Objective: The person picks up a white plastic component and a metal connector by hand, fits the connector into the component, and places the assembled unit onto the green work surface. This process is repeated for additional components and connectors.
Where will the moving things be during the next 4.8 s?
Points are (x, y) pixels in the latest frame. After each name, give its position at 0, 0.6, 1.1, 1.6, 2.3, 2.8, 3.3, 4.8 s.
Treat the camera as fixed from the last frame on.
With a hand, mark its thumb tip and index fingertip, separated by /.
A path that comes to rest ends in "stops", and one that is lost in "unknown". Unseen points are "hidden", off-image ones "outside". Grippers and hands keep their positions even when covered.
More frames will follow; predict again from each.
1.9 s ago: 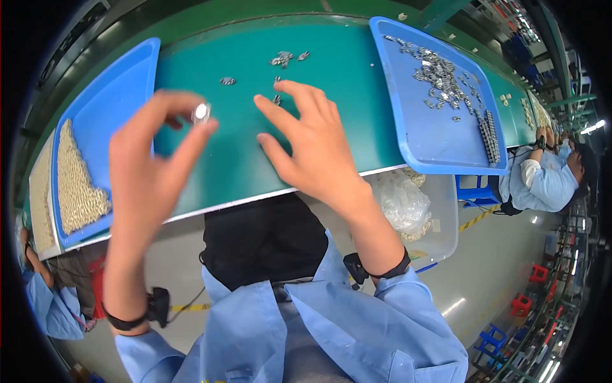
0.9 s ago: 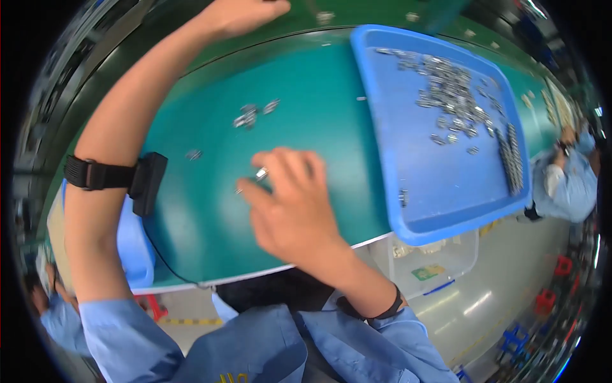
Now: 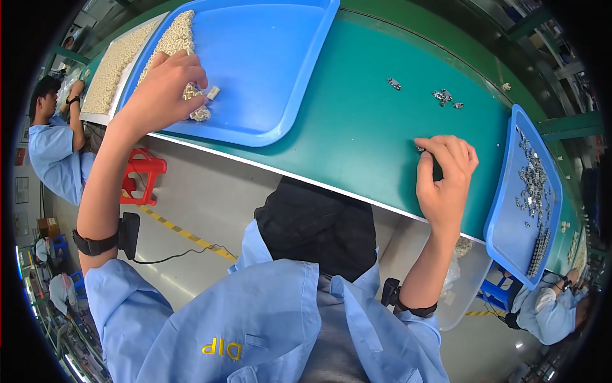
white plastic component: (212, 93) (230, 86) (350, 169) (355, 166) (352, 179) (356, 199) (357, 207) (511, 88)
metal connector: (421, 148) (420, 148) (406, 159) (394, 164) (385, 172) (369, 206) (364, 211) hidden
left hand: (200, 99)/(197, 90) (223, 94)/(219, 85) (335, 180)/(352, 158) (335, 169)/(350, 150) (331, 179)/(347, 167) (336, 199)/(352, 185) (337, 211)/(348, 194) (479, 57)/(482, 48)
right hand: (428, 156)/(421, 146) (420, 153)/(423, 146) (415, 163)/(414, 153) (401, 158)/(406, 148) (398, 180)/(401, 173) (388, 213)/(387, 210) (379, 221)/(378, 219) (426, 165)/(432, 145)

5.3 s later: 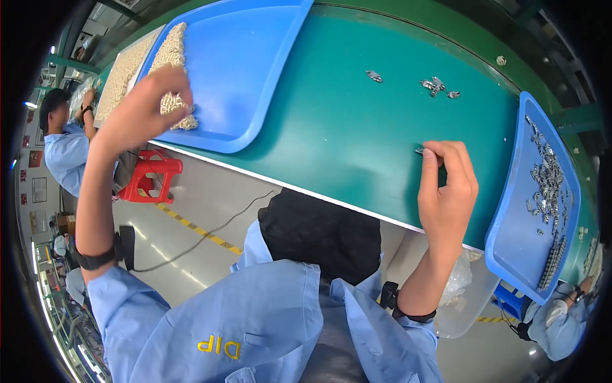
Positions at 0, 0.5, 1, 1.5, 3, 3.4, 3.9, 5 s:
white plastic component: hidden hidden hidden (188, 127) (205, 119) (210, 117) (250, 138) (322, 249)
metal connector: (421, 150) (424, 151) (422, 151) (422, 151) (420, 152) (419, 152) (356, 195) (326, 258)
left hand: (187, 104)/(186, 97) (188, 123)/(187, 113) (186, 124)/(188, 119) (186, 120)/(186, 117) (196, 117)/(207, 114) (204, 118)/(215, 109) (253, 137)/(259, 120) (317, 236)/(334, 219)
right hand: (431, 153)/(430, 144) (430, 154)/(427, 144) (432, 153)/(427, 143) (427, 155)/(424, 145) (426, 155)/(427, 146) (422, 155)/(424, 150) (360, 196)/(369, 188) (321, 263)/(336, 270)

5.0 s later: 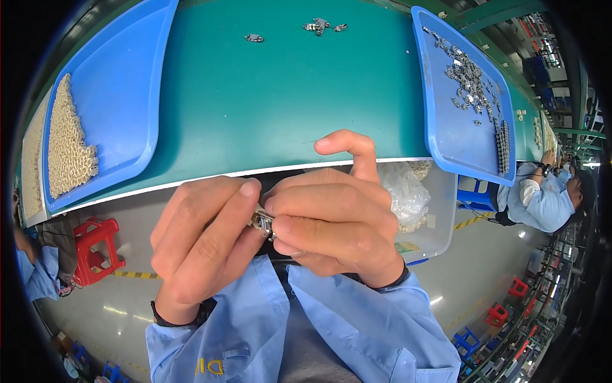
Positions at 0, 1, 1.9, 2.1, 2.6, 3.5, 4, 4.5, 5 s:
white plastic component: (258, 218) outside outside outside outside outside outside outside hidden
white plastic component: hidden hidden hidden hidden (95, 149) (105, 159) (103, 163) (117, 145) (199, 204)
metal connector: (340, 27) (340, 27) (339, 33) (339, 35) (317, 68) (308, 86) (308, 85) (307, 86) (240, 206)
left hand: (252, 212)/(255, 180) outside outside (83, 86)/(92, 64) (87, 152)/(81, 144) (92, 164)/(92, 149) (93, 170)/(105, 157) (112, 160)/(114, 147) (221, 203)/(187, 192)
right hand: (266, 234)/(282, 231) (284, 95)/(285, 56) (340, 47)/(331, 25) (348, 41)/(343, 33) (329, 73)/(327, 65) (323, 89)/(315, 79) (323, 90)/(316, 78) (318, 95)/(315, 82) (264, 214)/(255, 204)

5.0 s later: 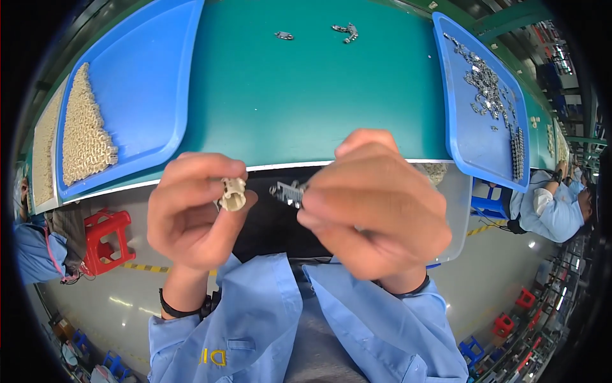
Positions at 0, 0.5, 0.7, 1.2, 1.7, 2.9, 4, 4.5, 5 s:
white plastic component: (232, 194) (268, 215) (269, 219) (273, 220) (281, 220) (287, 226) outside outside outside
metal connector: (288, 193) (294, 230) (292, 228) (292, 230) (295, 223) (299, 235) hidden hidden hidden
metal connector: (350, 38) (350, 38) (350, 38) (350, 38) (350, 38) (350, 38) (341, 55) (349, 52) (331, 74)
left hand: (254, 194)/(224, 180) (285, 198)/(255, 204) (287, 201)/(259, 208) (292, 205)/(266, 211) (293, 202)/(277, 210) (293, 211)/(285, 218) outside outside (104, 154)/(106, 144)
right hand: (302, 206)/(301, 193) (304, 238)/(306, 235) (313, 239)/(308, 234) (314, 243)/(306, 237) (310, 233)/(309, 229) (285, 245)/(312, 231) (347, 71)/(345, 64) (359, 58)/(358, 52) (341, 78)/(336, 68)

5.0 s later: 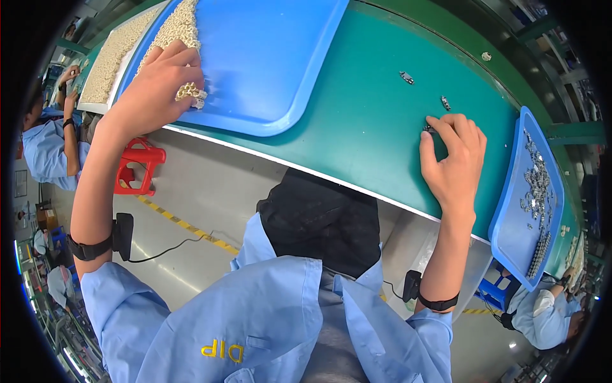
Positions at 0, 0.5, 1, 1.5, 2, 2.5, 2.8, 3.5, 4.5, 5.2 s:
white plastic component: (199, 100) (203, 94) (203, 98) (210, 97) (248, 102) (357, 213) (362, 226) (395, 206) (473, 41) (502, 65)
metal connector: (428, 127) hidden hidden hidden (441, 131) (444, 242) (428, 253) hidden hidden hidden
metal connector: (463, 125) (463, 125) (463, 125) (463, 125) (463, 125) (463, 125) (463, 125) (463, 125) hidden (439, 143)
left hand: (187, 94)/(194, 85) (192, 87)/(201, 82) (193, 91)/(195, 88) (195, 96)/(204, 86) (233, 112)/(243, 91) (355, 213)/(352, 198) (354, 223)/(358, 219) (368, 198)/(375, 184) (450, 30)/(446, 18) (178, 86)/(184, 74)
right hand: (434, 134)/(433, 123) (432, 130)/(433, 125) (430, 128)/(432, 124) (429, 136)/(432, 132) (433, 134)/(437, 126) (369, 238)/(390, 247) (367, 248)/(381, 259) (387, 224)/(399, 205) (450, 148)/(451, 134) (443, 146)/(444, 136)

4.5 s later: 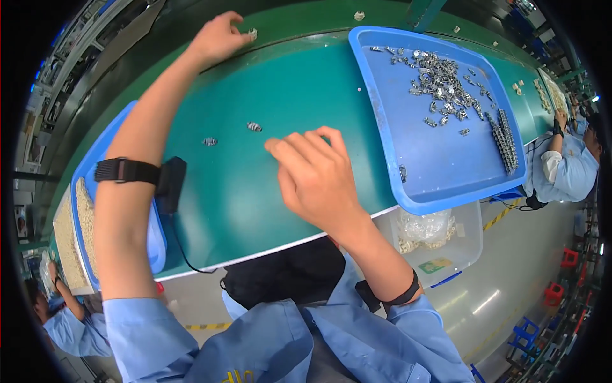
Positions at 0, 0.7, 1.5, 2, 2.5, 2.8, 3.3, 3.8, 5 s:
white plastic component: (252, 34) (164, 119) (164, 119) hidden hidden hidden hidden hidden hidden
white plastic component: hidden hidden (128, 258) (190, 270) (206, 291) (214, 305) (223, 312) (232, 313) (244, 30)
metal connector: hidden (265, 172) (267, 171) (195, 288) (208, 302) (205, 330) (213, 331) (222, 330) hidden
metal connector: (254, 126) (254, 126) (254, 126) (254, 126) (254, 126) (254, 126) (254, 126) (254, 126) (250, 140)
left hand: (245, 37)/(238, 27) (111, 258)/(109, 249) (123, 264)/(125, 253) (192, 274)/(184, 270) (208, 286)/(191, 281) (221, 301)/(197, 298) (233, 310)/(207, 304) (242, 310)/(217, 306) (243, 36)/(238, 31)
right hand: (288, 159)/(275, 150) (278, 165)/(274, 156) (280, 166)/(280, 157) (215, 276)/(207, 272) (228, 294)/(222, 285) (224, 325)/(224, 319) (238, 321)/(235, 322) (239, 324)/(239, 325) (264, 173)/(257, 153)

